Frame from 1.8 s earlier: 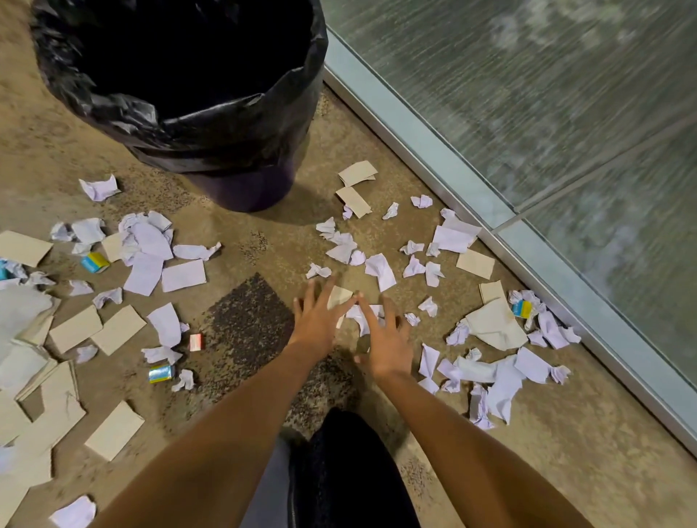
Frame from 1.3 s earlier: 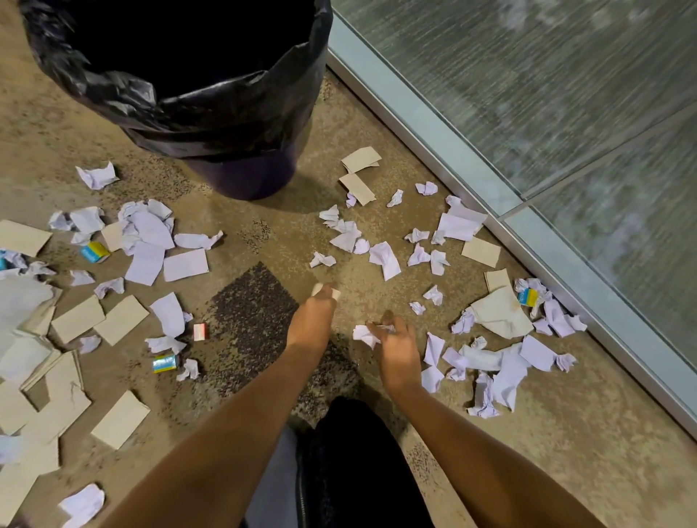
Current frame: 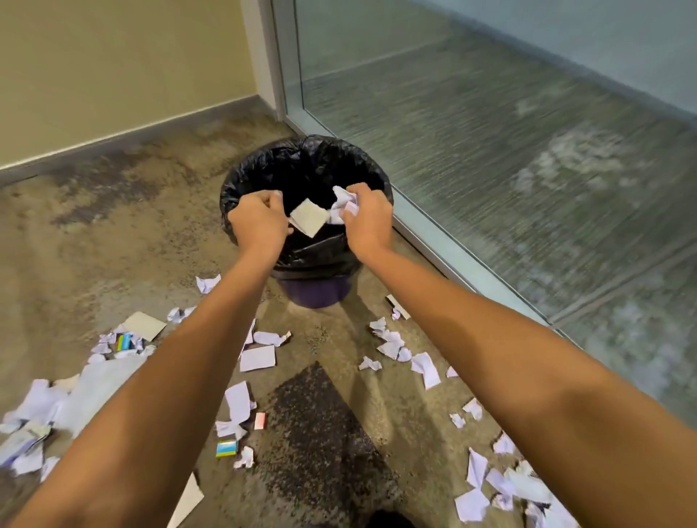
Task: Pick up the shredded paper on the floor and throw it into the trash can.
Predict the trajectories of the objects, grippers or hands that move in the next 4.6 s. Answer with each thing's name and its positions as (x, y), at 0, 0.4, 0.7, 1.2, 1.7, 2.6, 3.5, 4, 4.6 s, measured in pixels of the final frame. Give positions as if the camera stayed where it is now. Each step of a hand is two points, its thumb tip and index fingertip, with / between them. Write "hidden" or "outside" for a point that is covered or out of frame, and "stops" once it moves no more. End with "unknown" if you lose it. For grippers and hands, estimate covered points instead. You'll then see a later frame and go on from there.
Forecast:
bunch of white paper scraps: (343, 204) (344, 221) hidden hidden hidden hidden hidden hidden hidden
bunch of crumpled white paper: (391, 345) (391, 345) (391, 345) (391, 345) (393, 342) (368, 327) (354, 308) (301, 180) hidden
creased white paper scraps: (425, 369) (425, 369) (425, 369) (425, 369) (416, 368) (433, 368) (433, 349) (348, 186) hidden
left hand: (274, 193)/(285, 199) (281, 199)/(297, 200) (326, 256)/(335, 258) (373, 367)/(365, 322) (373, 366)/(404, 341) (357, 344)/(364, 334) (344, 329)/(349, 316) (302, 196)/(303, 179) (341, 225)/(344, 220)
right hand: (349, 208)/(350, 194) (361, 195)/(348, 193) (402, 222)/(389, 217) (425, 375)/(429, 353) (432, 406)/(409, 366) (430, 382)/(431, 360) (441, 356)/(435, 344) (367, 202)/(357, 185) (392, 225)/(379, 214)

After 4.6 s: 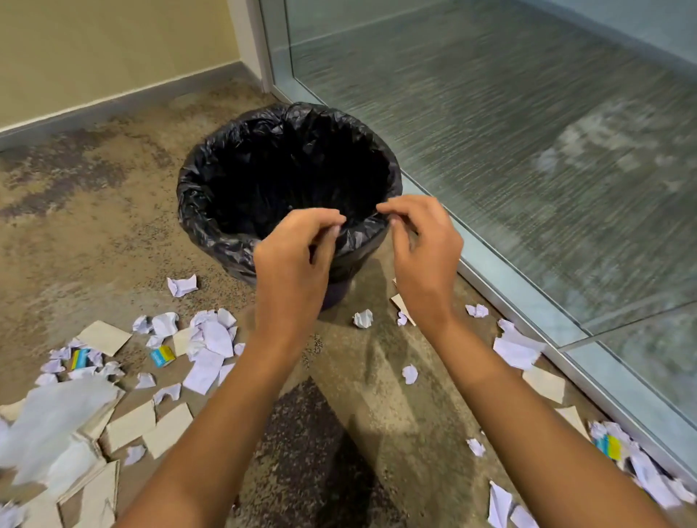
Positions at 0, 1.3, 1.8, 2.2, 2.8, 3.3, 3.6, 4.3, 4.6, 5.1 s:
small crumpled paper wads: (409, 375) (410, 371) (387, 354) (371, 361) (333, 392) (316, 377) (243, 218) hidden hidden hidden
small crumpled paper scraps: (476, 446) (474, 432) (461, 409) (462, 412) (446, 399) (470, 392) (413, 268) hidden hidden hidden
left hand: (333, 224)/(338, 216) (406, 377)/(410, 356) (385, 352)/(380, 350) (367, 365)/(365, 358) (333, 394)/(327, 387) (316, 370)/(307, 369) (248, 215)/(237, 217) (310, 304)/(326, 299) (421, 458)/(421, 457) outside
right hand: (402, 221)/(386, 207) (478, 461)/(462, 422) (468, 414)/(460, 402) (467, 414)/(468, 401) (461, 417)/(455, 404) (460, 366)/(452, 362) (391, 220)/(379, 217) (444, 314)/(428, 296) (522, 489)/(508, 469) outside

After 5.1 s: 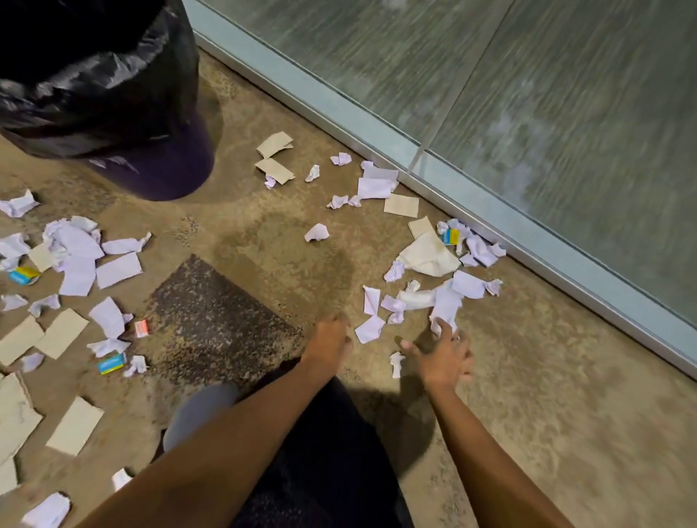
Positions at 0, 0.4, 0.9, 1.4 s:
flat white paper scraps: (370, 320) (373, 320) (368, 298) (375, 287)
bunch of twisted paper scraps: (396, 364) (396, 361) (395, 314) (391, 320)
left hand: (349, 340)/(352, 329) (373, 349)/(378, 346) (360, 307)/(360, 298) (364, 307)/(373, 289)
right hand: (402, 344)/(435, 325) (396, 370)/(393, 353) (396, 319)/(389, 311) (393, 326)/(382, 318)

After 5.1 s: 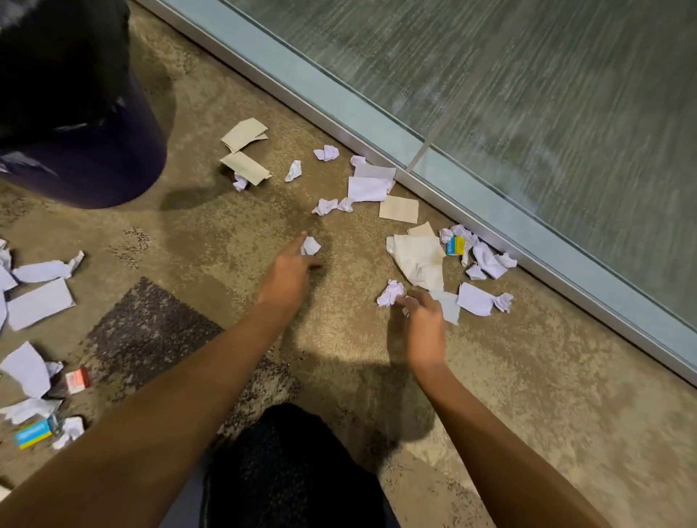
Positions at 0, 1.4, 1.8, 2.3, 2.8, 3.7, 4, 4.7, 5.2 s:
crumpled white paper scrap: (310, 246) outside hidden hidden hidden hidden hidden hidden hidden
cream paper napkin with scraps: (418, 259) (418, 259) (418, 259) (418, 259) (418, 259) (418, 259) (418, 259) (433, 259) (437, 258)
white paper piece with crumpled end: (477, 299) (477, 299) (477, 299) (477, 299) (477, 299) (477, 299) (465, 294) (443, 304) (440, 304)
left hand: (303, 267)/(317, 255) outside outside outside (131, 304)/(157, 291) (387, 287)/(374, 259) (383, 290)/(391, 247) (403, 267)/(412, 254) (424, 273)/(455, 240)
right hand: (417, 323)/(403, 299) outside outside (96, 55)/(18, 33) (431, 282)/(414, 271) (484, 310)/(510, 294) (446, 297)/(473, 271) (447, 313)/(452, 299) (438, 306)/(448, 300)

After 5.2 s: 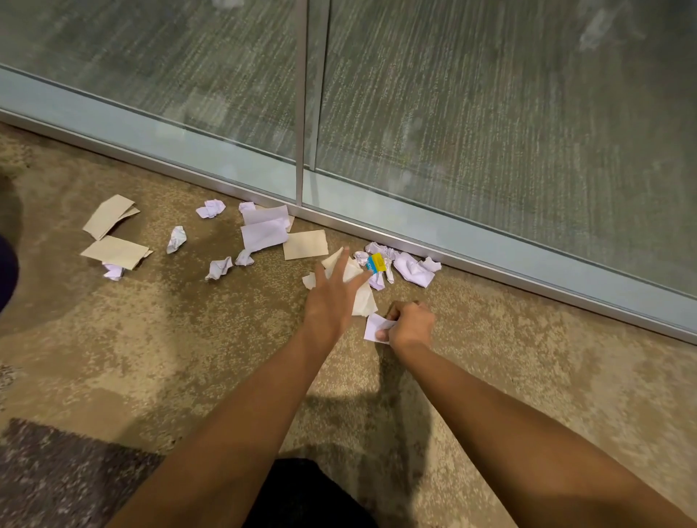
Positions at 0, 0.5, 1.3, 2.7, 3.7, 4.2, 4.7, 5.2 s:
cream paper napkin with scraps: (351, 290) (341, 286) outside hidden hidden hidden hidden hidden
white paper piece with crumpled end: (380, 329) (380, 328) (111, 294) hidden hidden hidden hidden hidden
tan cardboard piece: (305, 244) (305, 244) (305, 244) (305, 244) (305, 244) (305, 244) (297, 232) (181, 255)
blue-yellow wrapper with paper scraps: (376, 262) (376, 262) (376, 262) (376, 262) (361, 285) stops
left hand: (347, 306)/(368, 263) (320, 280)/(328, 265) outside (76, 322)/(73, 317) (299, 283)/(314, 234) (292, 257)/(293, 228) (270, 238)/(282, 222) (164, 268)/(176, 252)
right hand: (378, 333)/(388, 322) (383, 340)/(383, 323) (93, 289)/(98, 286) (230, 281)/(217, 278) (373, 306)/(358, 278) (376, 291)/(359, 277) (372, 285)/(359, 275) (367, 292)/(357, 281)

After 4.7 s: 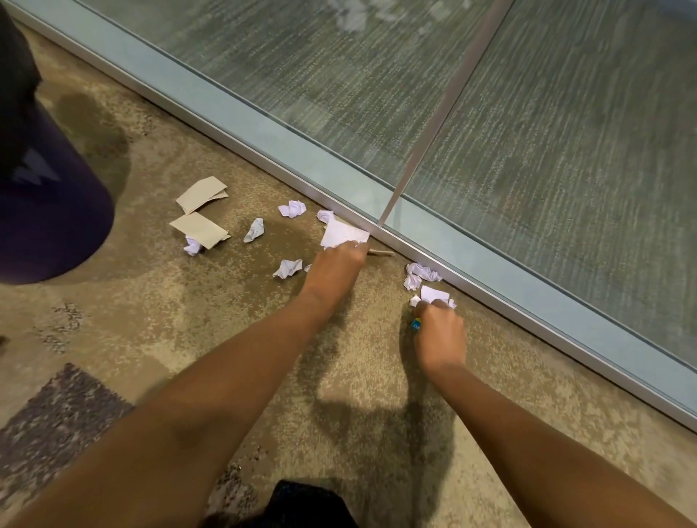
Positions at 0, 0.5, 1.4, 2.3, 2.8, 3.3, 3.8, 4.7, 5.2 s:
tan cardboard piece: (376, 253) (280, 251) hidden hidden hidden hidden hidden hidden hidden
small crumpled paper wads: (290, 268) (290, 268) (290, 268) (290, 268) (290, 268) (290, 268) (291, 264) (279, 293) (170, 292)
bunch of crumpled white paper: (420, 274) (420, 274) (420, 274) (420, 274) (420, 274) (420, 272) (394, 262) (361, 258) (328, 294)
left hand: (345, 251)/(360, 238) (257, 259)/(270, 245) unknown

